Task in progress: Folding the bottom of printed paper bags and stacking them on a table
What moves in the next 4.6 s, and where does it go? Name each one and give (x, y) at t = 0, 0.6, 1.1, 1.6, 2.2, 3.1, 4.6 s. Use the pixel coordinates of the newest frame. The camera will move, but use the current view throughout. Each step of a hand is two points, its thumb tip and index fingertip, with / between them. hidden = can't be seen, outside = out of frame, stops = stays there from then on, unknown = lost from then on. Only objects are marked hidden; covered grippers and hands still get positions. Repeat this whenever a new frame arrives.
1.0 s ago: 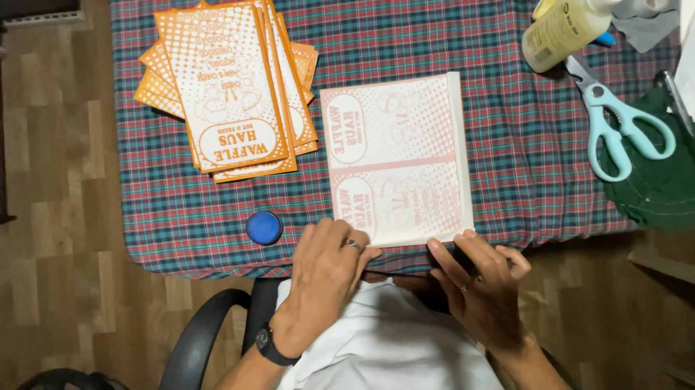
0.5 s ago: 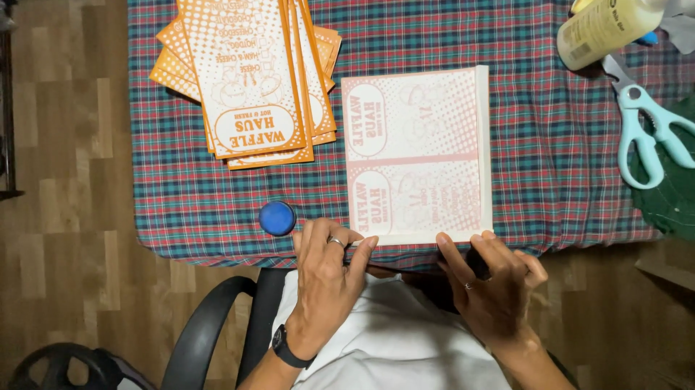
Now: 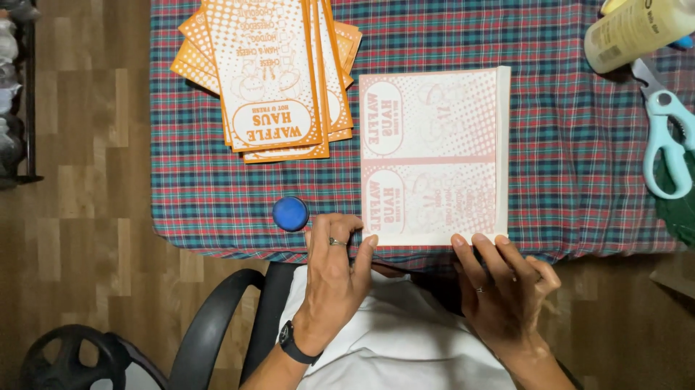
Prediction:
round blue cap: (290, 213) (288, 212) (410, 241) (409, 236) (408, 243) (371, 249) (500, 216)
pale pink printed paper bag sheet: (433, 157) (433, 158) (433, 161) (431, 160) (436, 163) (434, 163) (423, 168)
left hand: (369, 237)/(365, 234) (316, 227)/(314, 205) (418, 259)/(420, 242) (424, 253)/(420, 237) (427, 256)/(421, 241) (392, 264)/(398, 246) (469, 272)/(486, 256)
right hand: (464, 258)/(457, 240) (478, 262)/(437, 248) (468, 263)/(439, 246) (459, 265)/(442, 247) (492, 267)/(485, 244) (495, 262)/(486, 238) (484, 221)/(500, 206)

